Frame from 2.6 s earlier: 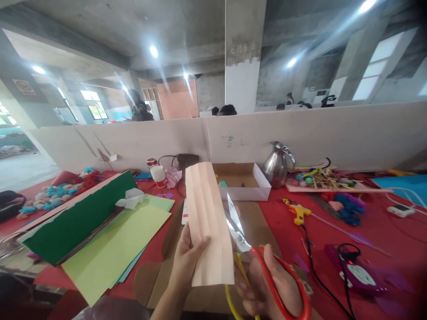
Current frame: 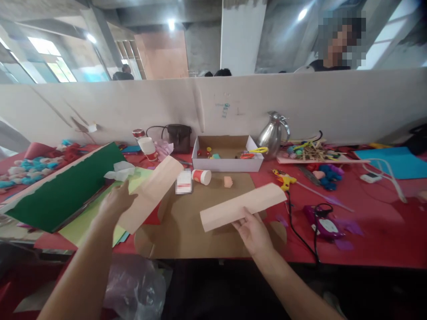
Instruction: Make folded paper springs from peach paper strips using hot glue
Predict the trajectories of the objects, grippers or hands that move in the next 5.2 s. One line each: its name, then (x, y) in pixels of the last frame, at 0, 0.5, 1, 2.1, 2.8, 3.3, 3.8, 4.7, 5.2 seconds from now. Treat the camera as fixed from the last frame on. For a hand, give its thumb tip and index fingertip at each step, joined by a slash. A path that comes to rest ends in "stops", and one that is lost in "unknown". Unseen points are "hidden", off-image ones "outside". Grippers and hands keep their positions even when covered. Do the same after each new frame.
peach paper strip: (243, 207) (221, 220) (223, 220) (213, 216) stops
left hand: (154, 189)/(146, 179) (208, 242)/(220, 231) (193, 235)/(205, 226) (193, 224)/(197, 226) (187, 219)/(185, 221) (199, 220)/(200, 222) unknown
right hand: (243, 207)/(245, 202) (237, 243)/(233, 229) (256, 220)/(246, 214) (237, 221)/(234, 226) (237, 218)/(237, 216) (235, 216)/(236, 222) (242, 213)/(234, 198) (234, 221)/(227, 212) (230, 214)/(229, 217)

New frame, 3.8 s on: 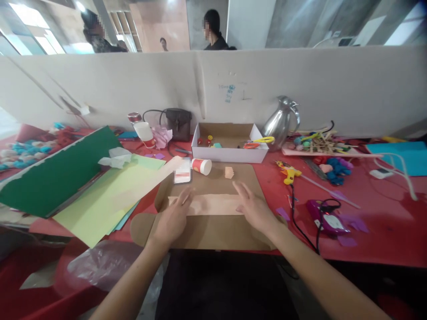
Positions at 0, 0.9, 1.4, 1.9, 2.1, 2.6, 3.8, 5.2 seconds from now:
peach paper strip: (213, 205) (214, 207) (213, 205) (212, 203) (212, 204) (211, 204) (212, 203) (217, 188)
right hand: (241, 205)/(234, 190) (233, 214)/(226, 204) (229, 206)/(227, 209) (227, 200)/(231, 204) (227, 201)/(230, 201) (233, 203)/(235, 203) (257, 201)/(245, 200) (263, 186)/(250, 186)

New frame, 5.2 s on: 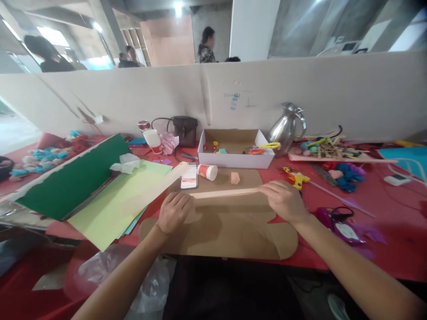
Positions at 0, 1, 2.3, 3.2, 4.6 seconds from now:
peach paper strip: (224, 193) (220, 207) (234, 203) (236, 214) (213, 206)
left hand: (189, 204)/(194, 201) (182, 209)/(186, 207) (194, 209)/(198, 211) (197, 212)/(199, 213) (190, 214)/(194, 212)
right hand: (271, 191)/(257, 191) (255, 202)/(251, 203) (209, 206)/(205, 211) (208, 213)/(209, 216) (239, 205)/(235, 205)

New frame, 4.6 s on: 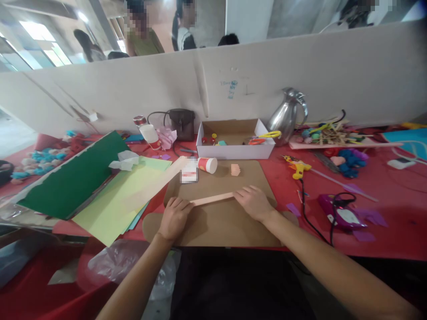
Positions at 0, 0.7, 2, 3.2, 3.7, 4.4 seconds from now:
peach paper strip: (213, 198) (217, 197) (225, 201) (217, 188) (221, 186) (221, 186)
peach paper strip: (157, 183) (157, 183) (157, 183) (157, 183) (153, 183) (216, 215)
left hand: (191, 208)/(195, 205) (179, 216)/(192, 207) (228, 208)/(225, 209) (180, 188)/(182, 183) (152, 191)/(152, 179) (200, 208)/(198, 214)
right hand: (239, 196)/(236, 196) (254, 200)/(241, 194) (234, 178)/(235, 177) (242, 184)/(237, 176) (237, 196)/(230, 190) (250, 195)/(248, 189)

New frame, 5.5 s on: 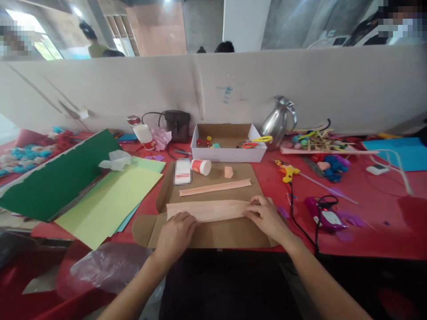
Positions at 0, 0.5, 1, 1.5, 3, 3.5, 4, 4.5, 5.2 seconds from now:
peach paper strip: (212, 211) (212, 209) (211, 212) (210, 213) (209, 210) (208, 213) (209, 213) (207, 206) (203, 208)
left hand: (196, 221)/(196, 225) (194, 216)/(193, 212) (193, 218)/(199, 207) (191, 222)/(196, 217) (183, 209)/(181, 210) (180, 213)/(180, 215) (171, 211)/(177, 212) (169, 205)/(175, 207) (169, 209)/(172, 213)
right hand: (245, 212)/(244, 214) (244, 211)/(248, 208) (246, 210)/(229, 204) (241, 216)/(227, 213) (239, 204)/(239, 203) (240, 210)/(240, 210) (240, 212)/(236, 211) (242, 201)/(238, 207) (240, 197)/(237, 202)

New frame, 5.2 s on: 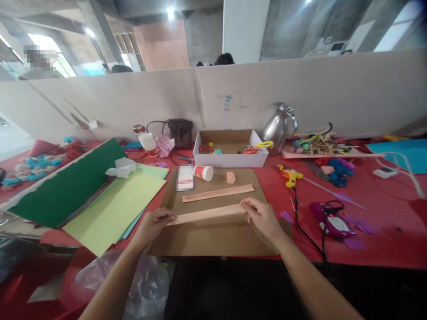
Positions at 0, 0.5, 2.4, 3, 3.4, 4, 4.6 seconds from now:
yellow hot glue gun: (291, 176) (291, 176) hidden (284, 200) (271, 202) (270, 201) (294, 178)
left hand: (173, 216)/(176, 220) (213, 212)/(218, 213) (227, 208)/(228, 210) (227, 208)/(228, 209) (227, 208)/(228, 210) (227, 210)/(233, 207) (229, 213)/(239, 208)

